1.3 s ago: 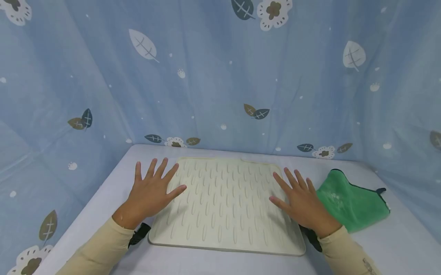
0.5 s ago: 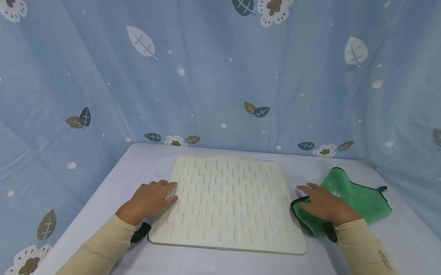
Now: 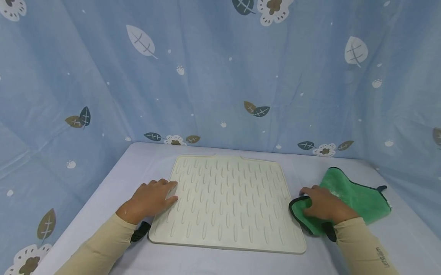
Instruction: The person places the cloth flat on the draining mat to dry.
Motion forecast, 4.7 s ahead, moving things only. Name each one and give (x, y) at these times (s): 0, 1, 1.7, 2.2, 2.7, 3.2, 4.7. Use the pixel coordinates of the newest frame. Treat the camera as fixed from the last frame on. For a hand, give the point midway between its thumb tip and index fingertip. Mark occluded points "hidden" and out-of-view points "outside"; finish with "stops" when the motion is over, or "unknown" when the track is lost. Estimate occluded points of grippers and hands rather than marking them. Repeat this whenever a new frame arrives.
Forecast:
green cloth with black trim: (346, 200) (343, 198) (330, 194) (308, 185) (299, 181) (289, 177) (258, 187)
right hand: (304, 206) (312, 189) (313, 175) (305, 168) (301, 163) (292, 158) (232, 169)

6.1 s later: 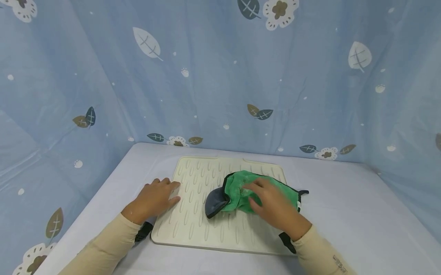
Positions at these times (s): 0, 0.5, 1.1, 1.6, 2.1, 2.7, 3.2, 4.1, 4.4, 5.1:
green cloth with black trim: (252, 192) (251, 194) (251, 193) (250, 192) (250, 193) (248, 193) (243, 193) (234, 188) stops
left hand: (176, 194) (186, 189) (208, 211) (208, 212) (209, 216) (205, 209) (197, 198) (186, 182) (187, 176) (183, 171)
right hand: (245, 195) (266, 195) (264, 214) (263, 214) (262, 215) (263, 214) (261, 213) (258, 211) stops

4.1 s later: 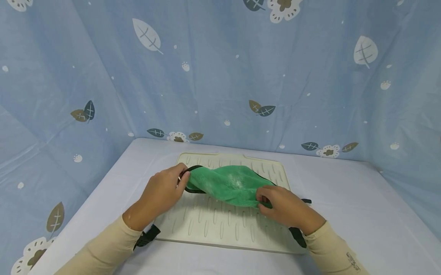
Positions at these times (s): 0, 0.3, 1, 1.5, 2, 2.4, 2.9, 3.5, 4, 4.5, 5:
green cloth with black trim: (234, 185) (234, 184) (232, 185) (232, 187) (229, 182) (230, 183) (230, 184) (229, 184) (230, 183) (228, 182) (226, 180)
left hand: (186, 178) (187, 172) (184, 167) (183, 170) (179, 167) (176, 170) (178, 174) (180, 175) (182, 175) (180, 170) (177, 167)
right hand: (259, 208) (259, 208) (258, 210) (260, 213) (262, 199) (265, 199) (265, 206) (262, 202) (267, 206) (263, 197) (265, 190)

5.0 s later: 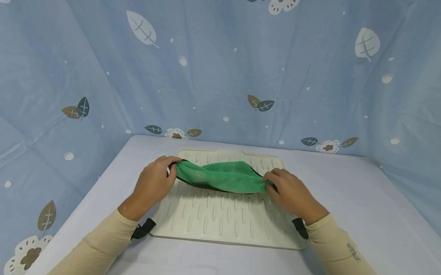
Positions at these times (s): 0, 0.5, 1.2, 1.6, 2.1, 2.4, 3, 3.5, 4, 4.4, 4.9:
green cloth with black trim: (225, 176) (225, 177) (226, 177) (226, 176) (227, 177) (227, 177) (226, 183) (226, 187) (227, 191) stops
left hand: (175, 164) (175, 166) (177, 167) (177, 170) (175, 174) (175, 175) (174, 178) (176, 184) (177, 190) (175, 194) (174, 199)
right hand: (264, 186) (268, 181) (263, 175) (259, 192) (255, 202) (253, 198) (258, 207) (258, 212) (258, 218) (257, 220) (258, 225)

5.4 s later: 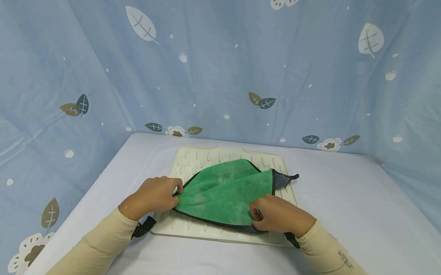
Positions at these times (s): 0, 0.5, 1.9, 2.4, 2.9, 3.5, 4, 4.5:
green cloth with black trim: (230, 193) (229, 197) (226, 201) (227, 201) (226, 202) stops
left hand: (175, 199) (182, 185) (184, 195) (191, 193) (190, 191) (184, 201) (193, 197) (194, 202)
right hand: (256, 225) (261, 192) (263, 190) (260, 190) (265, 195) (267, 201) (262, 190) (263, 195)

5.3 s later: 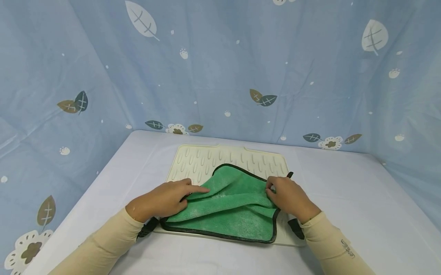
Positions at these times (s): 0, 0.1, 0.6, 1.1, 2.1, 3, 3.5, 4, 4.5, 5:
green cloth with black trim: (225, 204) (225, 204) (225, 205) (225, 204) (226, 203) (225, 194) stops
left hand: (194, 197) (194, 198) (196, 201) (197, 194) (195, 188) (191, 168) (188, 162) (187, 164) (185, 165) (183, 184)
right hand: (266, 192) (267, 190) (267, 190) (268, 190) (268, 186) (266, 166) (261, 164) (258, 165) (257, 169) (248, 204)

